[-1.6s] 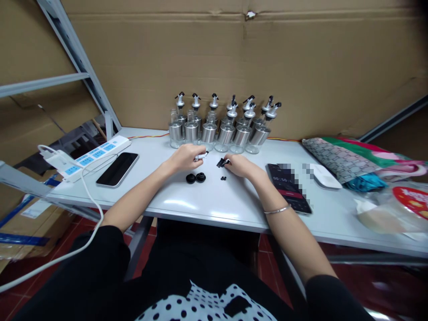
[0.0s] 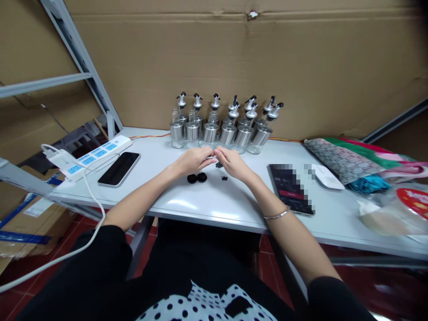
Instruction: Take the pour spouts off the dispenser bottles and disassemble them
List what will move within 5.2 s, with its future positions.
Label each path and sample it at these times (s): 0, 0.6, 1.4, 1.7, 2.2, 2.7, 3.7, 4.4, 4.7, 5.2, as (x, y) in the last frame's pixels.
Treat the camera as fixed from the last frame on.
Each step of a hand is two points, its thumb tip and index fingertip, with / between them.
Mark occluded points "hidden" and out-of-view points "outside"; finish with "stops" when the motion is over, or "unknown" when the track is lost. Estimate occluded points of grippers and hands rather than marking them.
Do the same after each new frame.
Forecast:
left hand: (216, 162)/(212, 159) (213, 159)/(213, 156) (211, 157)/(210, 154) (211, 157)/(210, 154) (211, 157)/(210, 154) (210, 152)/(209, 153) (210, 171)/(212, 164) (215, 161)/(217, 150) stops
right hand: (214, 150)/(219, 160) (216, 146)/(221, 161) (226, 170)/(231, 174) (226, 169)/(232, 173) (224, 173)/(228, 175) (220, 171)/(222, 175) (222, 164)/(216, 167) (214, 150)/(217, 160) (216, 145)/(221, 161) (216, 145)/(219, 161)

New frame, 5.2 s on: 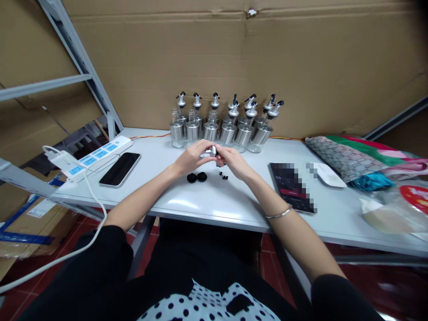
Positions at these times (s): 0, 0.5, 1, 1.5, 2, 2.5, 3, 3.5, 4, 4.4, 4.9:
left hand: (215, 159)/(217, 147) (214, 156)/(215, 145) (215, 150)/(214, 146) (209, 151)/(210, 152) (212, 158)/(216, 146) (209, 155)/(214, 145) (211, 155)/(214, 146) (210, 156)/(213, 146) (209, 155)/(214, 147) (212, 159)/(213, 148) (211, 158)/(213, 148)
right hand: (216, 144)/(220, 160) (214, 145)/(216, 158) (213, 149)/(212, 150) (210, 153)/(210, 150) (218, 144)/(220, 146) (214, 148)/(215, 150) (213, 148)/(214, 152) (213, 148)/(214, 154) (212, 149)/(212, 152) stops

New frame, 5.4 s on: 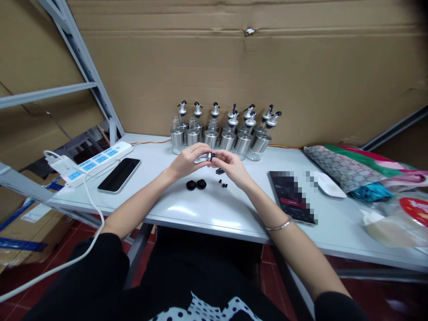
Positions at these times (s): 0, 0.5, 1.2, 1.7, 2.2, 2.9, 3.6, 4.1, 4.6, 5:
silver pour spout: (207, 157) (207, 158) (210, 156) (209, 154) (207, 153) (205, 153) (205, 155) (204, 156) (203, 155) (189, 148)
left hand: (211, 164)/(211, 155) (212, 167)/(213, 155) (213, 166)/(215, 153) (213, 161)/(215, 153) (212, 159)/(212, 152) (210, 160)/(212, 151) (212, 163)/(212, 152) (211, 161)/(210, 156) (211, 162)/(210, 153) (196, 152)/(193, 145)

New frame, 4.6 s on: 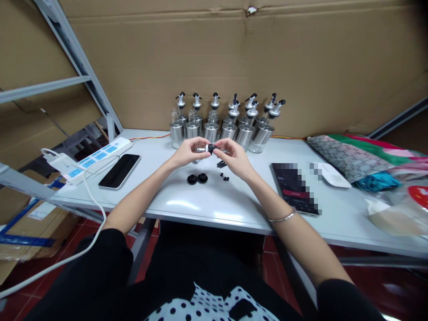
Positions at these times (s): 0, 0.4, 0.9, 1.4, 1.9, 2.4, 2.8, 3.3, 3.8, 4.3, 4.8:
silver pour spout: (203, 148) (189, 142) (193, 153) hidden hidden hidden hidden hidden hidden hidden hidden
black round spout stopper: (211, 148) (217, 146) (212, 167) (203, 172) (198, 174) (194, 178) (194, 176) stops
glass bottle with steel sleeve: (228, 133) (228, 133) (228, 133) (228, 133) (228, 133) (228, 133) (228, 133) (228, 133) (228, 133) (230, 128) (211, 136)
silver pour spout: (234, 111) (234, 111) (234, 111) (234, 111) (234, 111) (234, 111) (234, 111) (234, 111) (234, 111) (243, 104) (223, 93)
left hand: (211, 156)/(210, 146) (196, 146)/(193, 139) (194, 151)/(196, 149) (204, 159)/(207, 153) (205, 158)/(209, 156) (203, 155)/(207, 154) (203, 159)/(207, 151) (205, 155)/(207, 148) (205, 158)/(207, 153) (206, 152)/(207, 140) (218, 157)/(210, 139)
right hand: (213, 151)/(215, 147) (217, 150)/(218, 144) (218, 168)/(208, 167) (212, 172)/(202, 170) (203, 181)/(194, 174) (191, 187)/(187, 177) (189, 187)/(186, 181) (230, 118)/(235, 109) (229, 117)/(234, 109) (240, 106)/(242, 98) (217, 96)/(209, 96)

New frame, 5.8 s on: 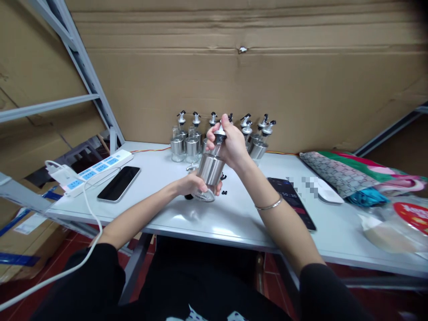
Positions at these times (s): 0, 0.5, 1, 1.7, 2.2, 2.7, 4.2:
glass bottle with steel sleeve: (211, 171) (211, 167) (214, 162) (209, 170) (209, 163) (200, 156) (225, 152)
silver pour spout: (221, 131) (221, 134) (229, 133) (229, 135) (236, 135) (225, 160) (237, 135)
left hand: (208, 191)/(219, 180) (213, 185)/(218, 178) (217, 179)/(212, 164) (200, 185)/(217, 180) (212, 181)/(214, 174) (206, 169)/(208, 165) (189, 154)/(187, 148)
right hand: (224, 106)/(214, 131) (219, 111)/(218, 131) (233, 108)/(227, 129) (227, 109)/(227, 132) (222, 132)/(225, 142) (225, 164)/(222, 163) (234, 138)/(229, 138)

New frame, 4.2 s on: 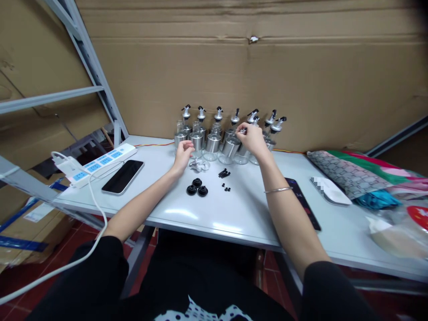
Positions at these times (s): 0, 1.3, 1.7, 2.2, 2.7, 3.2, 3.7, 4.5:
silver pour spout: (243, 131) (240, 168) (237, 169) (238, 165) (240, 161) (239, 161) (238, 158) (222, 165)
left hand: (193, 149)/(191, 143) (217, 186)/(224, 182) (218, 188)/(230, 183) (219, 188)/(230, 187) (207, 191)/(215, 183) (206, 191)/(206, 184) (211, 192)/(209, 182) (222, 176)/(220, 165)
right hand: (240, 134)/(235, 133) (236, 175)/(239, 180) (233, 177)/(235, 179) (231, 169)/(235, 172) (233, 163)/(234, 164) (232, 162)/(231, 163) (228, 157)/(230, 161) (212, 164)/(219, 167)

